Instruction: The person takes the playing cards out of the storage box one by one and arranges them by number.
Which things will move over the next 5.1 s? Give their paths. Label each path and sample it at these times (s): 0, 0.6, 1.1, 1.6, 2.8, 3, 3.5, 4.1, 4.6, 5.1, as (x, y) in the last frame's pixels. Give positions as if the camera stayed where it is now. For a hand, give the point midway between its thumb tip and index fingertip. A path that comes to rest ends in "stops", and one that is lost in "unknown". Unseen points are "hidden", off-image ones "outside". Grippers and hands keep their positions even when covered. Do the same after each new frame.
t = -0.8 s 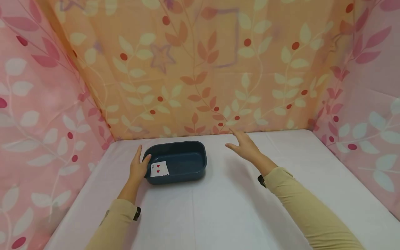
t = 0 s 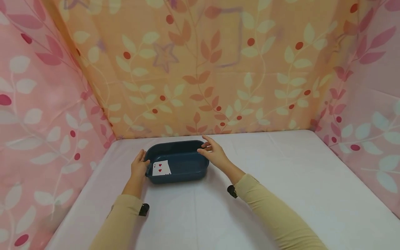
three of hearts playing card: (161, 169) (161, 169) (161, 169) (161, 169) (161, 169) (161, 170) (161, 168) (161, 164) (168, 157) (175, 152)
right hand: (199, 143) (180, 152) (170, 158) (163, 163) (163, 170) (164, 170) (164, 164) (165, 159) (172, 151) (179, 146)

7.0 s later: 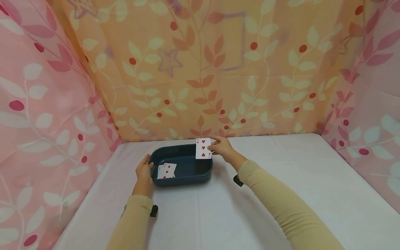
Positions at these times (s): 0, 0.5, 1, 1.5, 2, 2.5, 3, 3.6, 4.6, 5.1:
three of hearts playing card: (203, 149) (209, 146) (213, 145) (217, 144) (220, 145) (221, 146) (221, 148) (221, 151) stops
right hand: (208, 142) (213, 140) (217, 138) (222, 137) (225, 138) (226, 141) (227, 145) (225, 148) (231, 145) (228, 142)

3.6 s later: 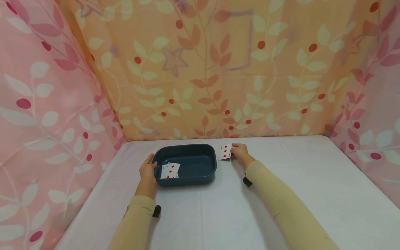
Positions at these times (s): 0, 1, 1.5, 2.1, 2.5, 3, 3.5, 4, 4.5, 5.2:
right hand: (229, 148) (236, 146) (233, 142) (225, 142) (215, 143) (206, 147) (198, 153) (190, 157) (185, 159) (177, 166)

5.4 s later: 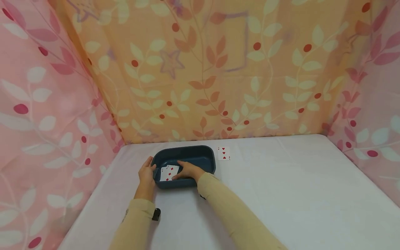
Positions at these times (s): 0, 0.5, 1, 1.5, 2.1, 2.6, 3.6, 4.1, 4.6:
three of diamonds playing card: (170, 174) (170, 173) (168, 173) (167, 168) (178, 162) (186, 158) (199, 154) (208, 153) (216, 152)
right hand: (172, 170) (174, 174) (170, 173) (170, 163) (182, 154) (191, 151) (205, 146) (214, 146) (222, 145)

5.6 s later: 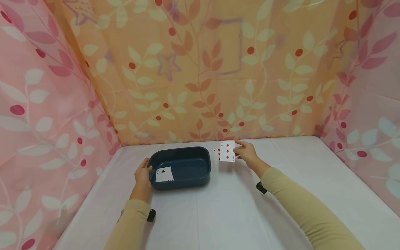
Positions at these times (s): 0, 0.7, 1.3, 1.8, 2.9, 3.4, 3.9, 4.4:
three of diamonds playing card: (227, 151) (235, 151) (238, 152) stops
right hand: (235, 145) (241, 146) (244, 147) (245, 149) (245, 150) (248, 150) (247, 147) (239, 149)

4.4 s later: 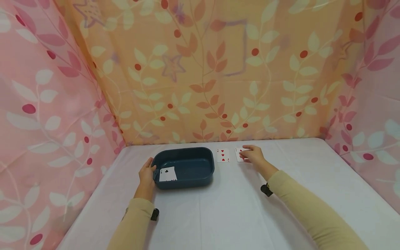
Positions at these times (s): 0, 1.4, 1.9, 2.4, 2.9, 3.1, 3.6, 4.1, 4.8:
right hand: (242, 149) (210, 149) (199, 153) (188, 159) (178, 163) (174, 168) (170, 172) stops

